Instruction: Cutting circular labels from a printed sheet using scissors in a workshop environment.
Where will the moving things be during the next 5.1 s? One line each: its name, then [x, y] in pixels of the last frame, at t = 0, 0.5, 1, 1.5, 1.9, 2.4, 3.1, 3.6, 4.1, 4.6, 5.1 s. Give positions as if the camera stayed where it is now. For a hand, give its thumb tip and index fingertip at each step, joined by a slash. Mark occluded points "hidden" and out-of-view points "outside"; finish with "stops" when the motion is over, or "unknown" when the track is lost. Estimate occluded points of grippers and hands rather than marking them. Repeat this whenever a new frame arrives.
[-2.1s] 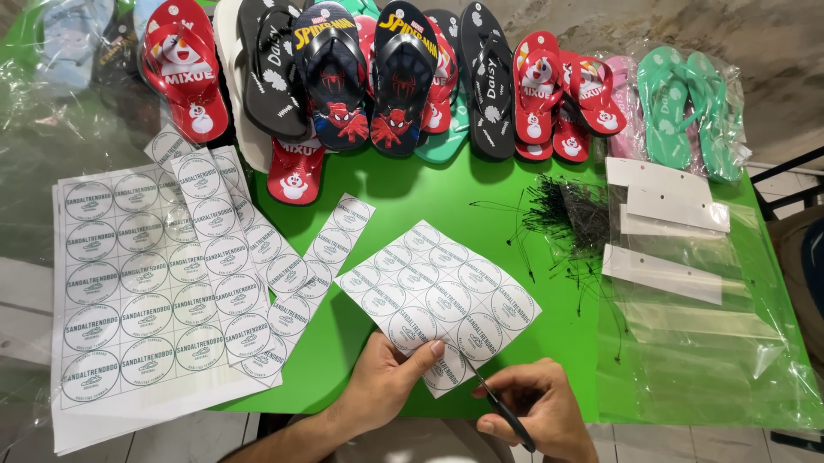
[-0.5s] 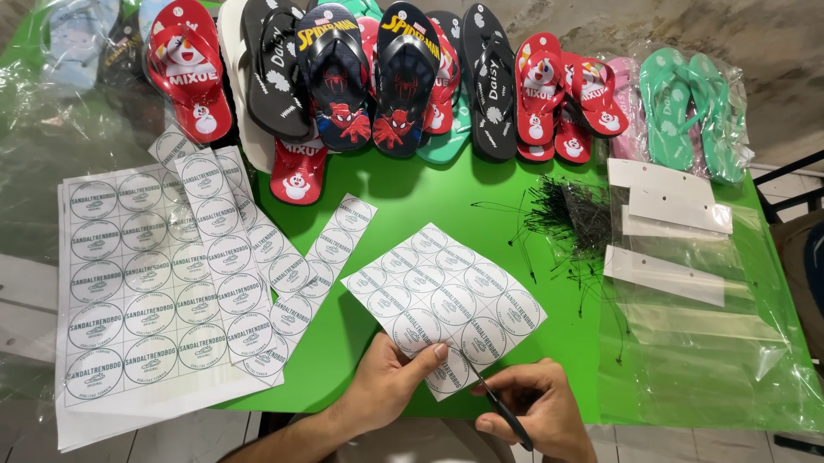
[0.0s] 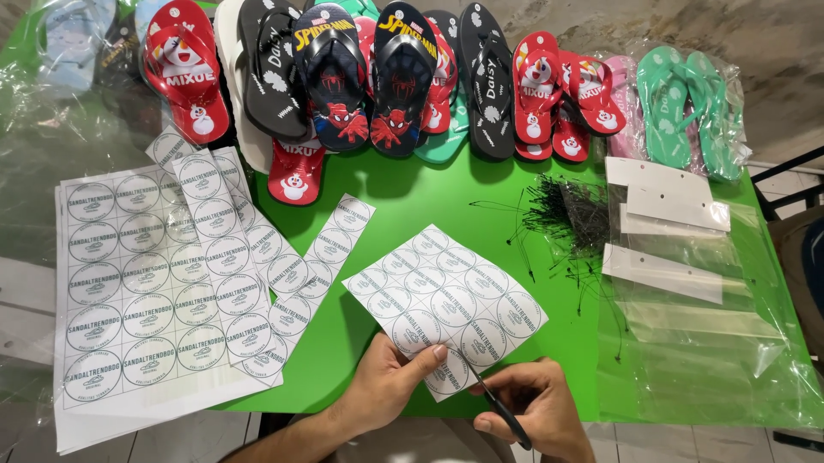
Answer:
black-handled scissors: [494, 400] [493, 400] [491, 398] [489, 397] [489, 397] [487, 395] [485, 395] [485, 394] [484, 393] [479, 390] [494, 367]
small sheet of printed circular labels: [444, 305] [440, 304] [441, 304] [441, 306] [442, 305] [446, 306] [444, 306] [442, 307] [441, 306] [431, 293] [395, 270]
left hand: [445, 350]/[458, 336] [443, 349]/[458, 337] [445, 350]/[460, 334] [447, 351]/[459, 335] [446, 352]/[460, 338] [447, 353]/[462, 341] [447, 352]/[460, 338] [445, 351]/[459, 339] [445, 350]/[458, 343] [434, 343]/[446, 344] [432, 344]/[426, 306]
right hand: [471, 422]/[472, 398] [470, 419]/[471, 396] [470, 419]/[472, 396] [469, 417]/[472, 396] [469, 416]/[475, 393] [470, 415]/[476, 394] [467, 415]/[474, 395] [465, 413]/[475, 396] [464, 413]/[471, 395] [464, 419]/[463, 393] [467, 387]/[474, 361]

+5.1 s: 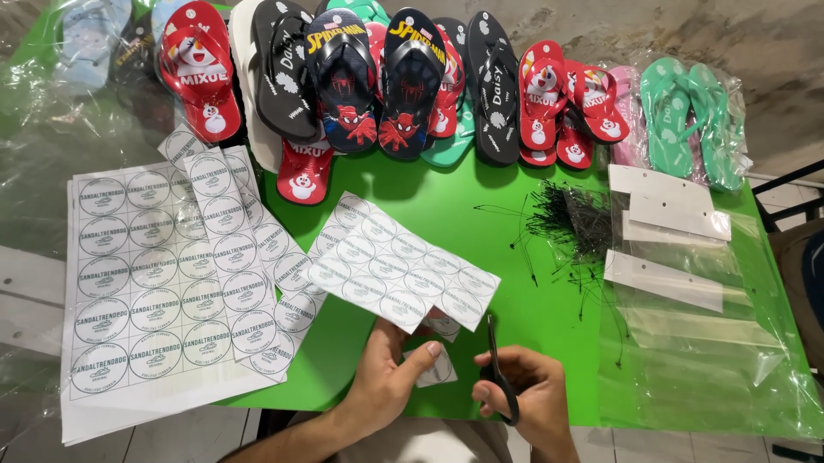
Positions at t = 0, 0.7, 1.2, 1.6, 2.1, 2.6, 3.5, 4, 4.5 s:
black-handled scissors: [497, 369] [446, 391] [542, 338] [571, 337] [557, 343] [590, 309] [556, 231] [516, 265] [500, 291]
small sheet of printed circular labels: [402, 270] [391, 253] [437, 283] [460, 320] [447, 301] [454, 327] [428, 243] [402, 310] [388, 353]
single square-cut label: [435, 367] [425, 387] [448, 354] stops
left hand: [437, 344]/[431, 307] [393, 303]/[417, 308] [434, 343]/[458, 355] [446, 393]/[438, 405] [413, 376]/[414, 368] [396, 214]/[443, 251] [321, 167]/[425, 218] [362, 215]/[407, 267] [375, 224]/[403, 309]
right hand: [470, 388]/[477, 363] [432, 400]/[438, 369] [515, 353]/[528, 327] [541, 341]/[548, 323] [516, 353]/[540, 330] [544, 328]/[566, 295] [515, 253]/[532, 222] [482, 294]/[491, 260] [472, 316]/[479, 284]

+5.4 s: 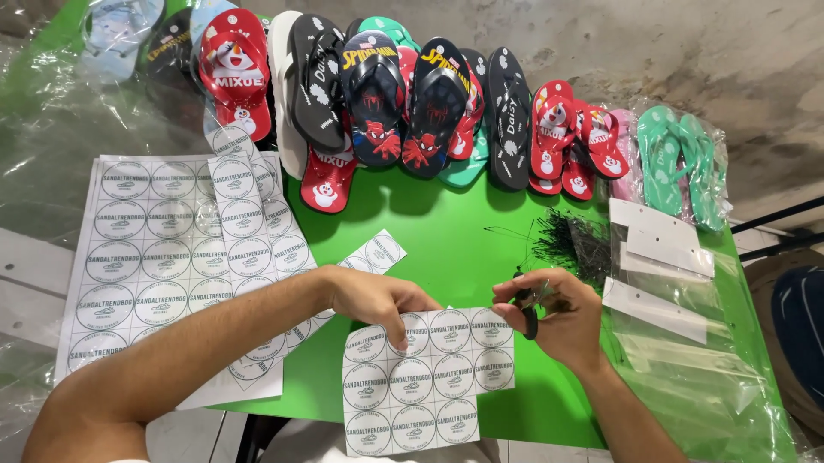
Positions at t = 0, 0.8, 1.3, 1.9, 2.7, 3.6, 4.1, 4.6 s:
black-handled scissors: [528, 300] [535, 280] [528, 291] [550, 300] [614, 287] [607, 328] [509, 401] [491, 403]
small sheet of printed circular labels: [422, 379] [428, 361] [424, 358] [415, 354] [410, 351] stops
left hand: [408, 355]/[446, 356] [414, 325]/[456, 307] [421, 315]/[447, 311] [433, 323]/[414, 324] [428, 320]/[404, 313] [429, 320]/[404, 313] [428, 317]/[396, 303] [425, 319]/[390, 293]
right hand: [497, 309]/[516, 284] [504, 303]/[513, 272] [501, 314]/[511, 283] [523, 327]/[533, 287] [580, 298]/[603, 268] [595, 350]/[613, 310] [487, 423]/[493, 397] [467, 420]/[466, 400]

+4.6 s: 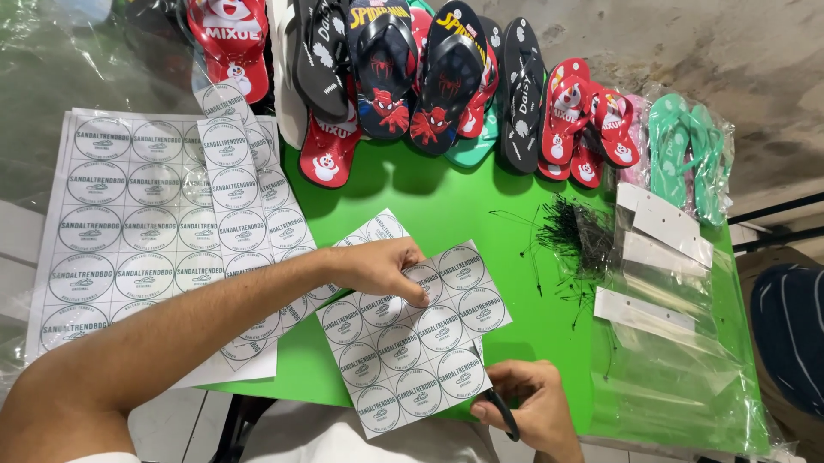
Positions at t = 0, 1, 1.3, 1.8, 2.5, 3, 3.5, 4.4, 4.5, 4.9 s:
left hand: [429, 304]/[394, 276] [436, 308]/[399, 295] [437, 305]/[419, 309] [438, 307]/[429, 312] [437, 307]/[402, 300] [437, 308]/[412, 309] [435, 305]/[406, 302] [436, 305]/[396, 291] [437, 306]/[392, 284] [437, 307]/[391, 287]

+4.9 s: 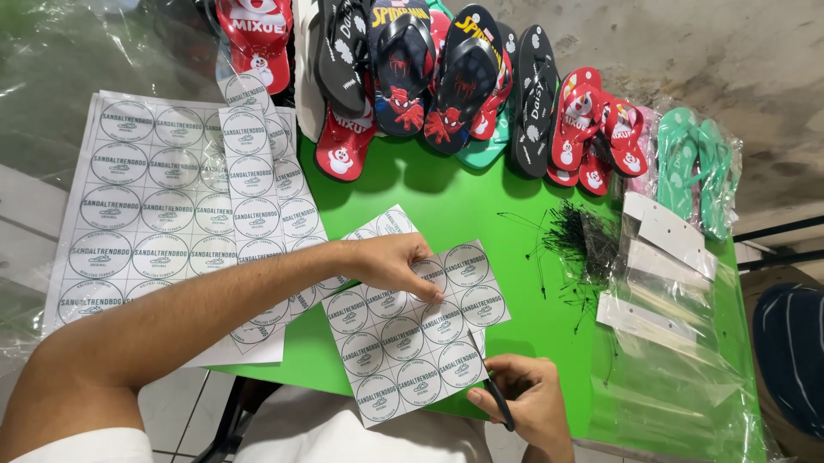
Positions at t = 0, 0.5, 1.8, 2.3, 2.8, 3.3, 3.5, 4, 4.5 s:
left hand: [444, 302]/[401, 279] [444, 303]/[401, 277] [444, 306]/[420, 304] [443, 305]/[415, 302] [445, 306]/[423, 307] [444, 308]/[413, 301] [444, 308]/[421, 306] [445, 310]/[414, 305] [445, 312]/[405, 290]

